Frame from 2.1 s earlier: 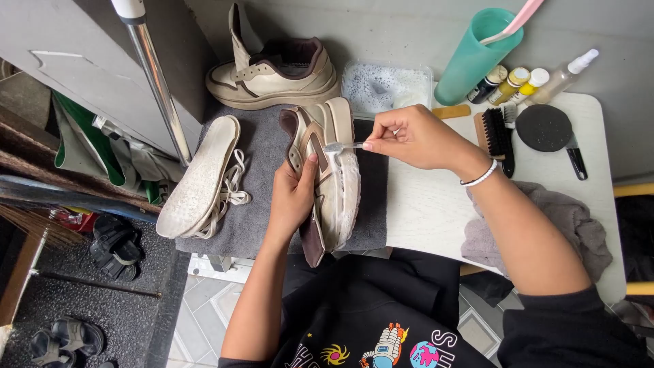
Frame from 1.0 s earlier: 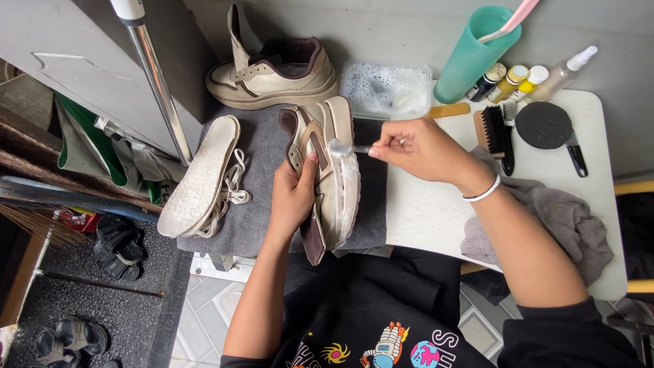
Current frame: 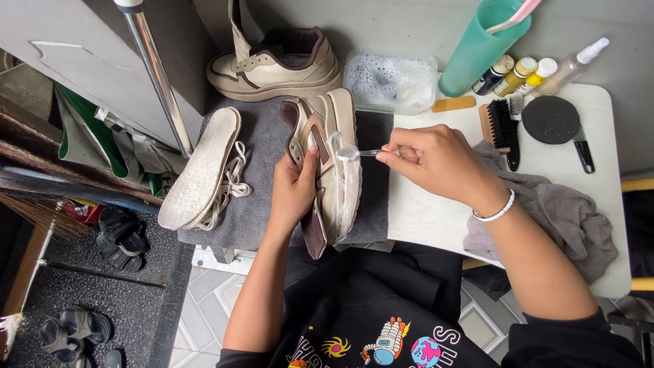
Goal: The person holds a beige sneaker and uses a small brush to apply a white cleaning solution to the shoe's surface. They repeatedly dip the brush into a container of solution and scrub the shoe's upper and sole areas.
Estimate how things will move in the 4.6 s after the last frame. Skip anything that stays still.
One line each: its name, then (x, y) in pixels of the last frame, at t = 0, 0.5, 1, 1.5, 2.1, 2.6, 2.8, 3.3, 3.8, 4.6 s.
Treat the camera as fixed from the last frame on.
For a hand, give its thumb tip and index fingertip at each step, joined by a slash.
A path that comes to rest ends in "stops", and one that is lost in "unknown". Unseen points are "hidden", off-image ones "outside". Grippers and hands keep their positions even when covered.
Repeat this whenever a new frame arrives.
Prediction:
small clear toothbrush: (375, 153) (375, 138) (374, 155) (372, 175) (370, 223) (378, 165) (377, 164) (374, 167) (370, 143) (374, 158)
right hand: (387, 154)/(398, 161) (383, 141)/(389, 146) (387, 156)/(394, 164) (386, 177)/(398, 185) (378, 223)/(381, 225) (390, 166)/(402, 174) (390, 168)/(400, 172) (387, 170)/(390, 173) (380, 147)/(382, 147) (385, 163)/(394, 168)

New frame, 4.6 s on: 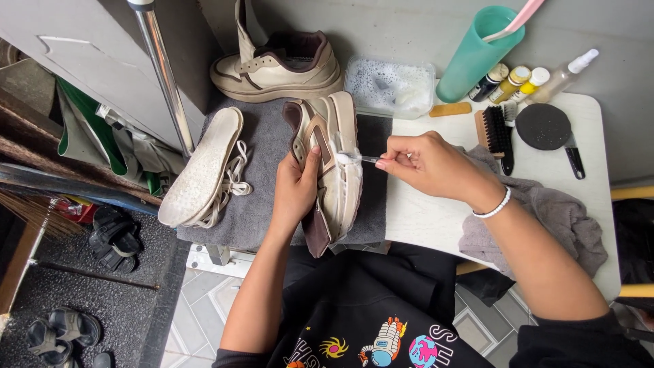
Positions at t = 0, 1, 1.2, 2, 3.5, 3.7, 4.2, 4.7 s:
small clear toothbrush: (374, 159) (376, 164) (378, 181) (372, 166) (373, 180) (371, 179) (372, 173) (376, 153)
right hand: (385, 165)/(393, 169) (384, 168)/(388, 175) (389, 186)/(395, 194) (385, 166)/(402, 181) (386, 183)/(391, 185) (385, 181)/(389, 183) (383, 173)/(385, 175) (388, 153)/(388, 154)

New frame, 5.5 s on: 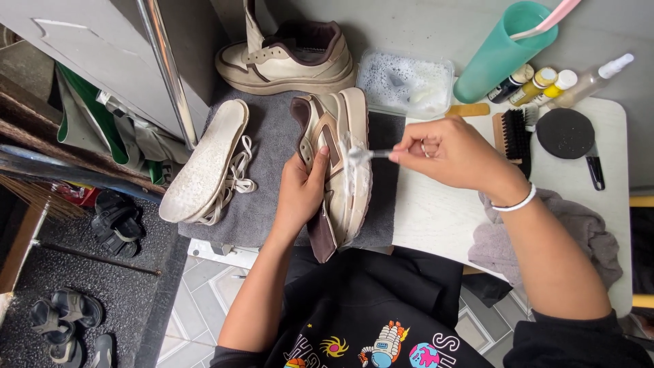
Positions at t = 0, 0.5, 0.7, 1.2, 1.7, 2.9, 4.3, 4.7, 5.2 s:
small clear toothbrush: (386, 153) (382, 156) (380, 151) (383, 150) (384, 169) (383, 140) (396, 173) (393, 222) (426, 124)
right hand: (399, 159)/(402, 161) (392, 160)/(396, 162) (392, 155)/(396, 158) (392, 154)/(397, 157) (397, 174)/(406, 181) (393, 143)/(396, 145) (411, 180)/(413, 186) (403, 230)/(410, 243) (434, 140)/(434, 131)

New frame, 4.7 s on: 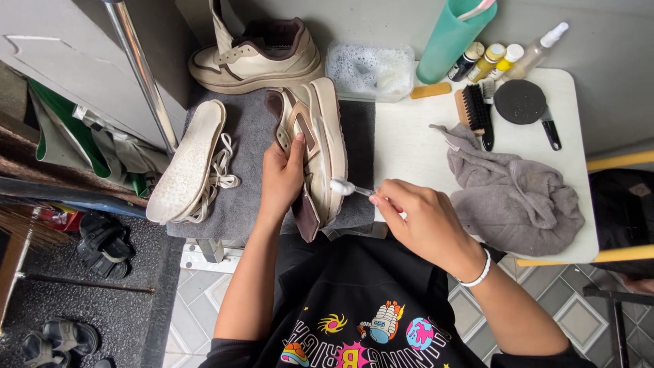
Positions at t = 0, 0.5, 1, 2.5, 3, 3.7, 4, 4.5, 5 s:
small clear toothbrush: (369, 193) (393, 105) (394, 110) (366, 103) (384, 110) (362, 111) (347, 120) (364, 161) (364, 206)
right hand: (379, 199)/(386, 211) (402, 119)/(401, 110) (403, 134)/(401, 124) (376, 113)/(372, 107) (393, 122)/(389, 116) (373, 122)/(362, 113) (358, 119)/(347, 121) (379, 165)/(361, 162) (380, 209)/(367, 202)

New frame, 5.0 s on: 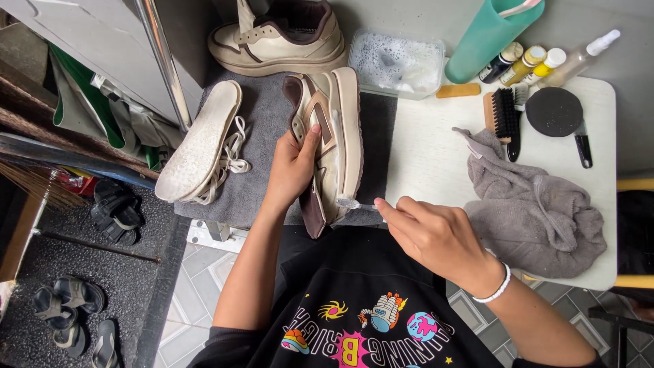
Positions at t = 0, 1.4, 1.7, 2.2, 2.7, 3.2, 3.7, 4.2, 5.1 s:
beige and brown sneaker: (328, 146) (329, 148) (330, 147) (332, 147) (329, 147) (329, 145) (328, 146) (327, 147) (309, 146)
small clear toothbrush: (374, 209) (370, 131) (373, 148) (377, 189) (378, 125) (394, 159) (434, 117) (439, 110) (418, 100)
left hand: (314, 129)/(315, 150) (315, 126)/(322, 144) (314, 130)/(320, 146) (315, 129)/(320, 147) (315, 128)/(319, 147) (315, 128)/(317, 149) (316, 125)/(320, 144) (315, 125)/(319, 145) (297, 124)/(300, 140)
right hand: (391, 214)/(378, 205) (377, 133)/(372, 136) (384, 148)/(382, 155) (393, 191)/(390, 192) (391, 130)/(390, 134) (413, 170)/(401, 162) (439, 134)/(437, 119) (445, 132)/(443, 117) (425, 112)/(422, 99)

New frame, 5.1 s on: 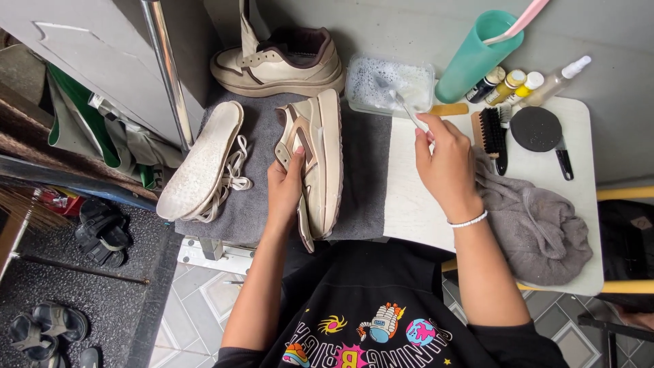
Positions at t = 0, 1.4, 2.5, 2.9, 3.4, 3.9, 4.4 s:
beige and brown sneaker: (314, 164) (318, 164) (315, 164) (320, 165) (328, 165) (328, 166) (334, 165)
small clear toothbrush: (415, 119) (362, 151) (357, 179) (364, 184) (373, 197) (375, 222) (381, 232)
left hand: (302, 142)/(305, 157) (301, 146)/(306, 152) (298, 145)/(305, 152) (306, 149)/(313, 155) (314, 149)/(320, 161) (317, 148)/(321, 165) (323, 149)/(323, 167)
right hand: (421, 130)/(418, 118) (374, 152)/(365, 154) (373, 177)/(374, 185) (379, 183)/(377, 190) (388, 196)/(388, 201) (388, 228)/(382, 230) (394, 240)/(388, 243)

